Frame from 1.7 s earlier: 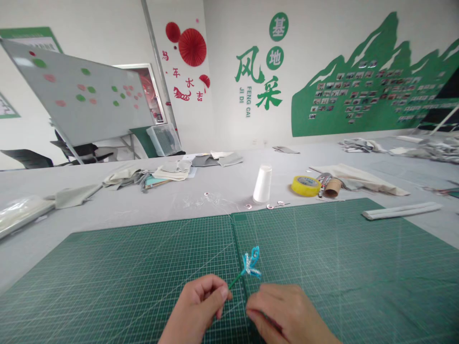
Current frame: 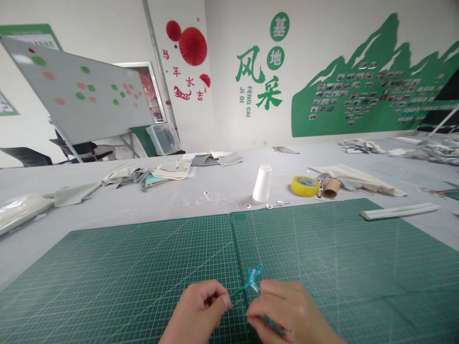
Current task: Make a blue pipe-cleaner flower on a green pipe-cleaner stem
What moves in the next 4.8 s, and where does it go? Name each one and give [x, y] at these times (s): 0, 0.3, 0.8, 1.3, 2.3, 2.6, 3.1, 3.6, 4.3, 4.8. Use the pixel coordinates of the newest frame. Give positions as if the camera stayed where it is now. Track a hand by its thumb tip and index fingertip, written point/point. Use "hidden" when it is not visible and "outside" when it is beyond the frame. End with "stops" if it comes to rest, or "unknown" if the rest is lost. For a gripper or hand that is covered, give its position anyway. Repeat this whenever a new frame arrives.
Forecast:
blue pipe-cleaner flower with green stem: [249, 284] [246, 273] [243, 268] [271, 321] [246, 277] [242, 271] [256, 291] outside [244, 270] [245, 272]
left hand: [229, 299]/[228, 313] [229, 289]/[226, 306] [230, 283]/[226, 299] [243, 326]/[238, 343] [228, 293]/[228, 308] [227, 287]/[230, 290] [238, 305]/[238, 316] outside [232, 288]/[234, 288] [233, 288]/[237, 289]
right hand: [255, 311]/[253, 325] [257, 310]/[254, 323] [252, 304]/[253, 318] [248, 303]/[250, 308] [256, 314]/[252, 330] [255, 310]/[253, 324] [249, 301]/[260, 312] [249, 314]/[256, 319] [251, 302]/[250, 313] [243, 301]/[237, 275]

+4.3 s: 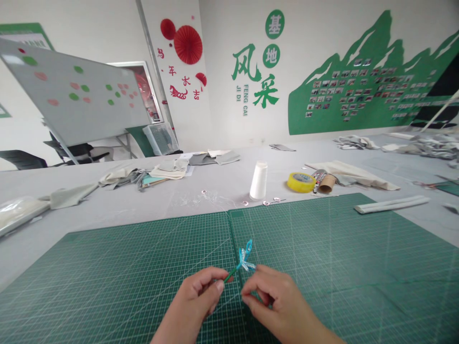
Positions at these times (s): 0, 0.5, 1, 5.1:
right hand: [247, 295]/[246, 305] [239, 293]/[234, 269] [237, 280]/[241, 297] [244, 254]/[255, 269]

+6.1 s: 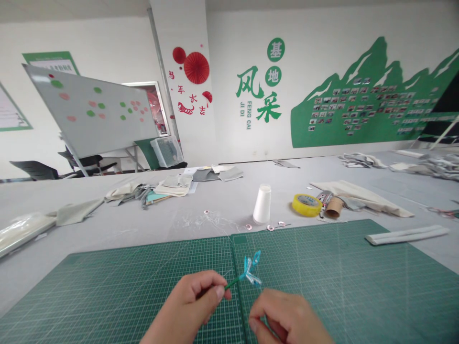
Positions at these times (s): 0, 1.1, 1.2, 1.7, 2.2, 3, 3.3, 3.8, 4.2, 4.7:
blue pipe-cleaner flower with green stem: [245, 274] [268, 331] [272, 340] [247, 275] [251, 281] outside [253, 303] [247, 273] [262, 305] outside
left hand: [227, 288]/[229, 302] outside [227, 343]/outside [230, 287]/[229, 304] [235, 289]/[233, 310] outside [229, 313]/[239, 332] [231, 286]/[233, 302] [242, 310]/[243, 335] outside
right hand: [258, 320]/[256, 334] [249, 310]/[262, 317] [250, 311]/[262, 324] [259, 317]/[262, 333] [251, 306]/[261, 322] [251, 306]/[260, 318] [257, 317]/[262, 334] [258, 317]/[260, 334] [253, 306]/[263, 323] [254, 311]/[262, 321]

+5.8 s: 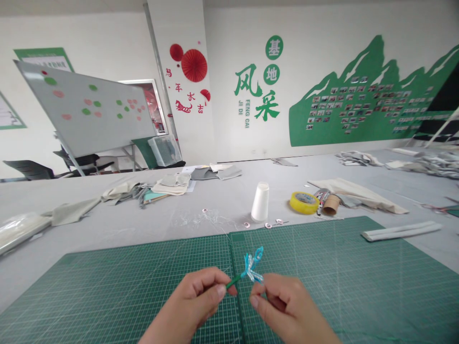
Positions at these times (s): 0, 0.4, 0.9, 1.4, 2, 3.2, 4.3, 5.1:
blue pipe-cleaner flower with green stem: [247, 271] [255, 291] [282, 337] [272, 338] [245, 274] hidden [250, 279] [251, 295]
left hand: [232, 284]/[234, 297] [237, 299]/[239, 319] outside [228, 339]/outside [230, 289]/[233, 303] unknown
right hand: [252, 297]/[257, 314] [249, 295]/[264, 307] [248, 315]/[257, 319] [252, 314]/[259, 325] [257, 310]/[256, 328] [251, 316]/[258, 324] [253, 296]/[259, 316] [254, 317]/[261, 331]

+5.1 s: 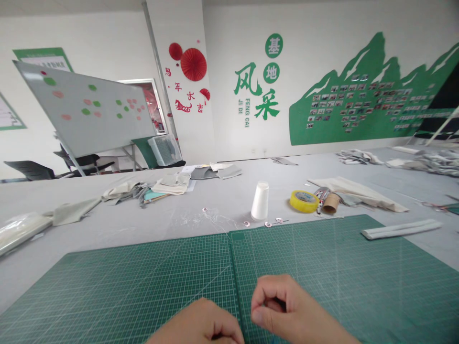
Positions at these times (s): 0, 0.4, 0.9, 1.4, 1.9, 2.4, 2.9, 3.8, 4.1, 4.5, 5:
blue pipe-cleaner flower with green stem: [250, 293] [251, 300] [245, 270] [262, 310] [264, 340] [247, 285] [246, 270] [275, 340] [244, 322] [246, 276] [255, 298]
right hand: [253, 315]/[261, 328] [257, 310]/[257, 325] [255, 300]/[257, 319] [250, 295]/[259, 307] [250, 308]/[261, 319] [258, 309]/[253, 324] [251, 293]/[253, 310] [251, 314]/[260, 323] [255, 316]/[260, 332] [258, 310]/[256, 328] [252, 294]/[262, 309]

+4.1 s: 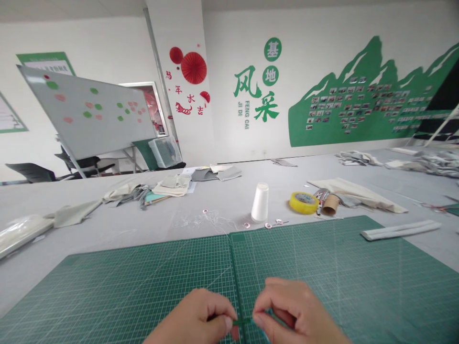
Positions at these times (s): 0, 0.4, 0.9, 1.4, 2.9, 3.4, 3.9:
blue pipe-cleaner flower with green stem: [245, 322] [246, 277] [255, 298] hidden [276, 340] [261, 328] [250, 293]
left hand: [224, 329]/outside [228, 291]/[231, 307] [236, 304]/[239, 328] [230, 339]/outside outside [226, 334]/outside [224, 308]/[232, 325]
right hand: [256, 316]/[261, 331] [259, 310]/[256, 328] [252, 294]/[262, 309] [253, 311]/[265, 320] [253, 305]/[261, 315] [254, 306]/[261, 322] [261, 310]/[259, 326]

